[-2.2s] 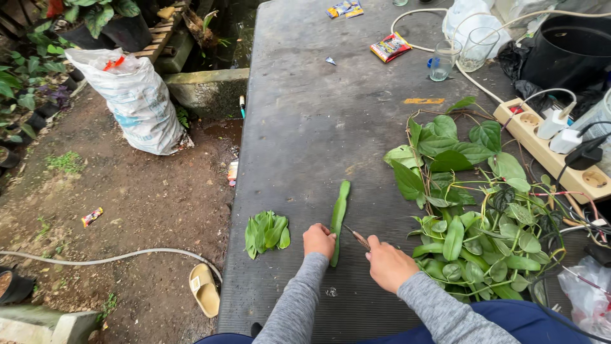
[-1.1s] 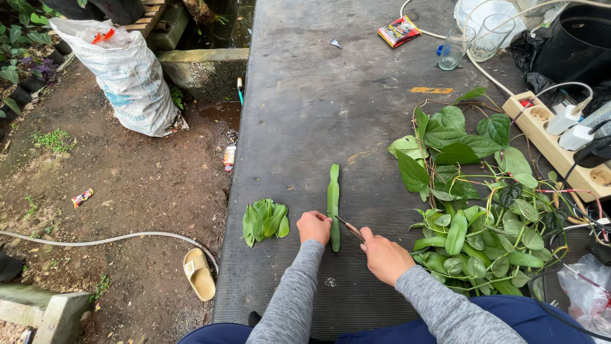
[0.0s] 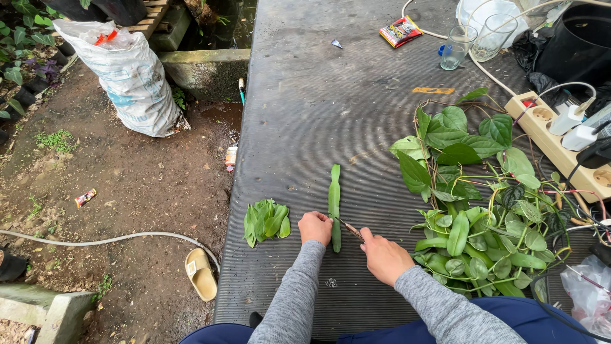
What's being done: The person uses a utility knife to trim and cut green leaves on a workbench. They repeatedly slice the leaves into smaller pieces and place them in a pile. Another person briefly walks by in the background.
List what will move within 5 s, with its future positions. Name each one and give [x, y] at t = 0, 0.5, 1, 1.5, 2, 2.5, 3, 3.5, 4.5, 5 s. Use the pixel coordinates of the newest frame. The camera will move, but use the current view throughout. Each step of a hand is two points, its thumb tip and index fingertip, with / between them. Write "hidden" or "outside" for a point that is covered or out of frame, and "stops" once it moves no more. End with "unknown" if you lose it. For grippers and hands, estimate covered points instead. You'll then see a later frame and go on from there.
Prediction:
utility knife: [352, 229] [352, 230] [355, 231] [361, 226] [363, 221] [356, 223] [349, 227] [349, 228] [355, 233] [364, 198]
left hand: [332, 217]/[329, 220] [332, 217]/[329, 220] [332, 218]/[329, 221] [343, 226]/[328, 217] [337, 230]/[332, 219] [334, 219]/[331, 222] [332, 224]/[329, 233] [331, 226]/[329, 234] [332, 227]/[329, 234] [344, 231]/[343, 220]
right hand: [364, 247]/[367, 237] [364, 247]/[366, 237] [368, 248]/[369, 239] [372, 241]/[377, 236] [374, 235]/[377, 230] [368, 238]/[371, 232] [361, 241]/[364, 233] [362, 242]/[364, 234] [367, 246]/[368, 238] [368, 213]/[370, 215]

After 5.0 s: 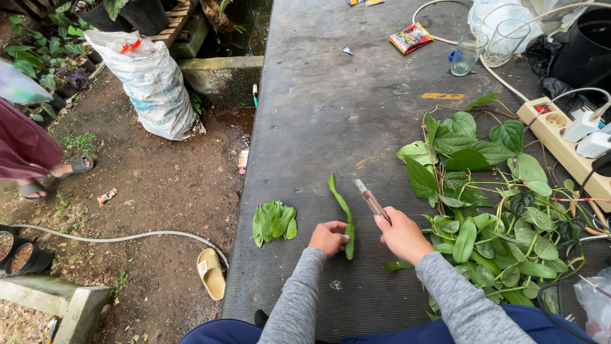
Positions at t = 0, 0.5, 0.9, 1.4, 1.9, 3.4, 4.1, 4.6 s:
utility knife: [373, 203] [385, 213] [387, 211] [388, 211] [390, 210] [381, 217] [387, 206] [398, 188]
long narrow green leaf: [346, 214] [369, 223] [368, 224] [374, 217] [376, 217] [340, 223] [347, 227] [325, 229]
left hand: [353, 235]/[352, 225] [368, 237]/[375, 226] [362, 234]/[370, 225] [371, 226]/[369, 228] [370, 226]/[367, 227] [335, 195]/[342, 200] [351, 204]/[353, 209] [328, 204]/[325, 204]
right hand: [377, 218]/[379, 220] [384, 203]/[368, 209] [387, 203]/[373, 206] [388, 204]/[375, 206] [391, 203]/[381, 202] [396, 233]/[383, 206] [402, 223]/[391, 198] [409, 208]/[406, 183]

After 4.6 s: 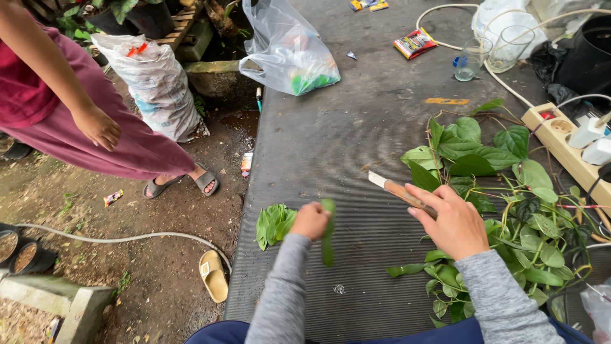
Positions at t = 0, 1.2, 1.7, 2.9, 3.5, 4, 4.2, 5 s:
utility knife: [401, 192] [403, 185] [412, 179] [374, 236] stops
long narrow green leaf: [327, 232] [347, 212] [362, 225] [354, 224] stops
left hand: [331, 208]/[327, 208] [341, 214]/[322, 205] [351, 221]/[350, 206] [350, 221]/[347, 222] stops
right hand: [413, 213]/[409, 187] [415, 200]/[415, 193] [421, 196]/[421, 191] [384, 252]/[387, 244] [385, 257]/[389, 250] stops

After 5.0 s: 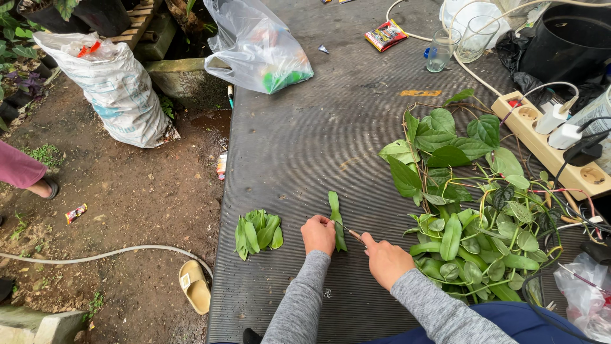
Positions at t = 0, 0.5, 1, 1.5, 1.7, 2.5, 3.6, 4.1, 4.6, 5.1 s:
utility knife: [354, 234] [360, 237] [369, 222] [352, 229] [350, 230] [351, 231] [362, 234] [379, 210] [350, 205] [365, 186]
long narrow green leaf: [337, 221] [335, 220] [333, 209] [328, 217] [328, 215] [330, 215] [331, 217] [336, 222] [335, 230] [341, 232]
left hand: [332, 220]/[330, 222] [332, 219]/[326, 218] [333, 222]/[328, 215] [332, 226]/[319, 225] [332, 227]/[320, 227] [334, 228]/[321, 227] [336, 229]/[324, 226] [329, 229]/[325, 219] [338, 222]/[342, 216] [346, 221]/[349, 217]
right hand: [368, 251]/[368, 242] [374, 253]/[375, 245] [380, 236]/[384, 231] [364, 244]/[367, 237] [362, 245]/[366, 240] [364, 245]/[367, 239] [375, 245]/[376, 239] [389, 221]/[389, 212] [354, 237]/[347, 211] [362, 212]/[367, 197]

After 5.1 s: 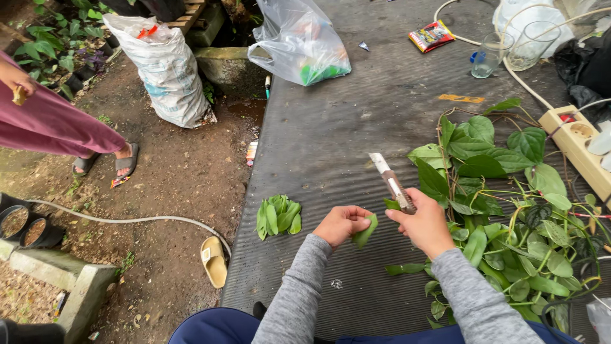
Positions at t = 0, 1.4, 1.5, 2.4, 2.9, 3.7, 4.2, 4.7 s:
utility knife: [394, 187] [357, 218] [356, 208] [438, 191] [454, 185] [361, 200] [365, 188] [449, 154]
oblong green leaf: [475, 247] [475, 247] [475, 247] [385, 217] [279, 211] [290, 218] stops
left hand: [370, 220]/[374, 216] [320, 210]/[314, 193] [352, 211]/[356, 220] [354, 198]/[359, 192] [267, 196]/[276, 188] [439, 256]/[429, 249] [451, 268]/[454, 252] [432, 226]/[427, 217]
right hand: [388, 213]/[395, 199] [353, 241]/[350, 234] [353, 230]/[351, 223] [431, 194]/[429, 181] [448, 193]/[443, 181] [366, 221]/[368, 200] [370, 212]/[371, 190] [439, 183]/[444, 162]

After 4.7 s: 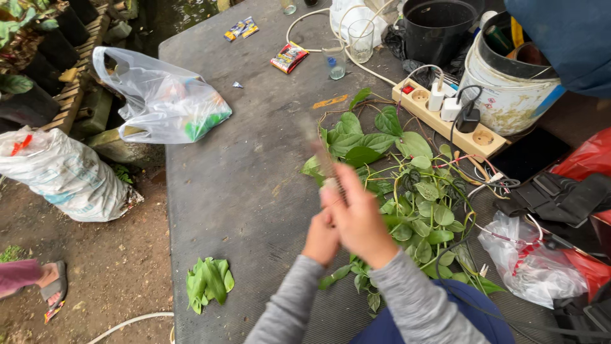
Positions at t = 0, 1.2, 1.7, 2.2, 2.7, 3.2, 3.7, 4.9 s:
utility knife: [325, 162] [325, 195] [323, 202] [326, 225] [320, 245] [320, 248] [319, 248] [323, 252]
small pointed green leaf: hidden [292, 249] [295, 244] [296, 261] [298, 247] [303, 244] stops
left hand: [356, 222]/[350, 215] [300, 262]/[288, 252] [293, 248]/[290, 243] [284, 225]/[284, 218] [297, 245]/[290, 240] stops
right hand: [327, 191]/[326, 170] [330, 214]/[330, 211] [328, 219]/[329, 213] [329, 233]/[334, 229] [333, 256]/[334, 247] [335, 262]/[335, 250] [335, 261]/[335, 250] [335, 264]/[337, 256]

